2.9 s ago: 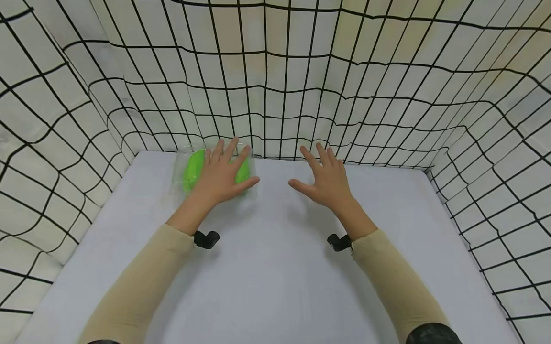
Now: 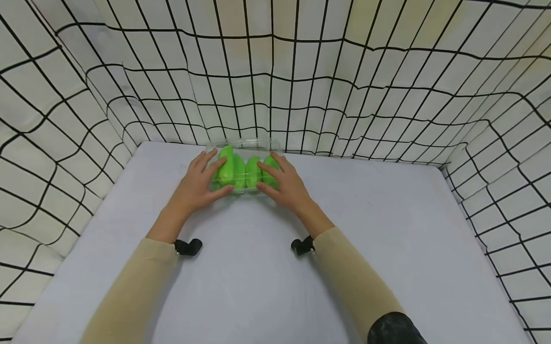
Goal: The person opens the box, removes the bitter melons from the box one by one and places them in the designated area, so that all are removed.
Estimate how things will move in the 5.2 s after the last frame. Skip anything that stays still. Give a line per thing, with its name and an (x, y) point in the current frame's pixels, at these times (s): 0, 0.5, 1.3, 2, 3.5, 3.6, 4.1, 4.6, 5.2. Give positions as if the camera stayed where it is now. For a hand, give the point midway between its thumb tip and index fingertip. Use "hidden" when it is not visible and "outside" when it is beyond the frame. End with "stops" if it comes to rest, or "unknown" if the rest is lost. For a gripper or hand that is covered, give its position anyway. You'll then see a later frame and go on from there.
clear plastic clamshell box: (246, 167) (254, 171) (269, 177) (283, 183) (292, 194) stops
green bitter melon: (226, 164) (235, 167) (251, 173) (264, 178) (276, 189) stops
left hand: (218, 174) (227, 177) (242, 182) (255, 187) (266, 199) unknown

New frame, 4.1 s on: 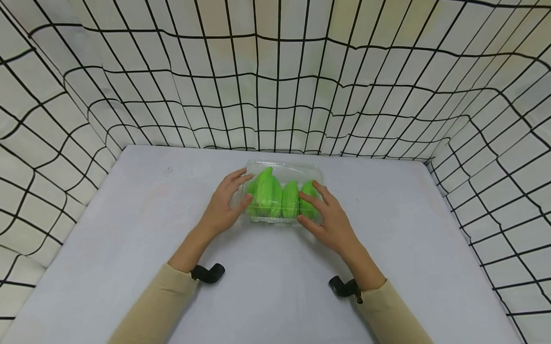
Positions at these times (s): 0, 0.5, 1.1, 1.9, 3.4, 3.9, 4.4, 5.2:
left hand: (243, 185) (227, 180) (231, 185) stops

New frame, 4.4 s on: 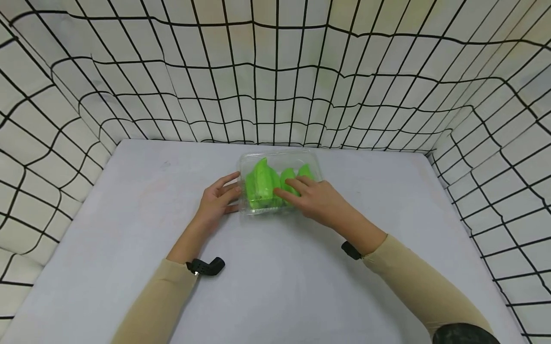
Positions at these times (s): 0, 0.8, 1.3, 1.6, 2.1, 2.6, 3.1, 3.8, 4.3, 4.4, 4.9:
left hand: (230, 181) (229, 181) (230, 181) (230, 181) (229, 177) (229, 178) (229, 179) (237, 186) stops

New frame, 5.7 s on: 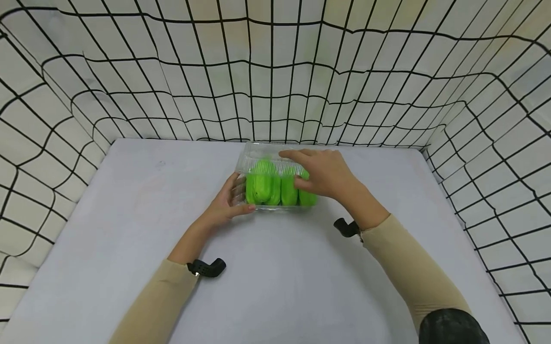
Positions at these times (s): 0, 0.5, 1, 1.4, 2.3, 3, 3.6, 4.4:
clear plastic clamshell box: (280, 183) (281, 183) (280, 187) (279, 188) (279, 194) (278, 200) stops
left hand: (238, 187) (233, 180) (230, 184) (230, 189) (228, 190) (229, 201) stops
right hand: (279, 164) (295, 152) (311, 142) (317, 135) (318, 144) (313, 155) (310, 160) (317, 161)

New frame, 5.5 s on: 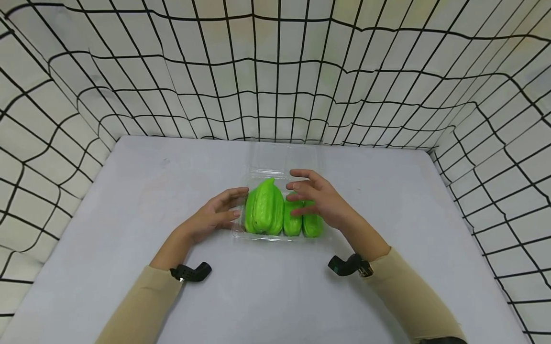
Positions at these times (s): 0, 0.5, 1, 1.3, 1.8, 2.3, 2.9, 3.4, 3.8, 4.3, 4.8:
green bitter melon: (264, 204) (264, 204) (269, 207) (271, 205) (290, 188) (305, 182) (326, 172) (334, 170) (341, 167) stops
right hand: (281, 179) (252, 189) (251, 194) (258, 189) (282, 173) (298, 167) (319, 159) (328, 157) (335, 154) stops

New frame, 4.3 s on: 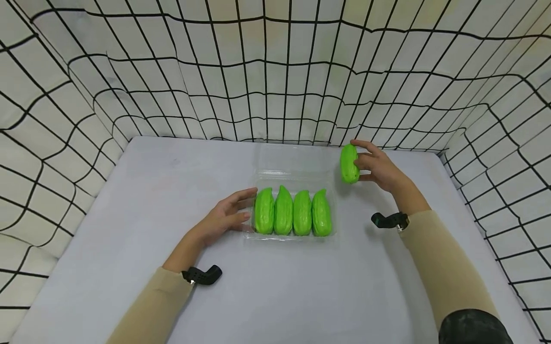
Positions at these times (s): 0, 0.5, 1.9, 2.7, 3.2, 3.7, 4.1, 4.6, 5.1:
green bitter melon: (350, 163) (352, 164) (346, 161) (346, 157) (345, 158) (340, 157) stops
right hand: (341, 151) (345, 153) (338, 149) (338, 148) (337, 149) (340, 145) (338, 147) (323, 165) (312, 185)

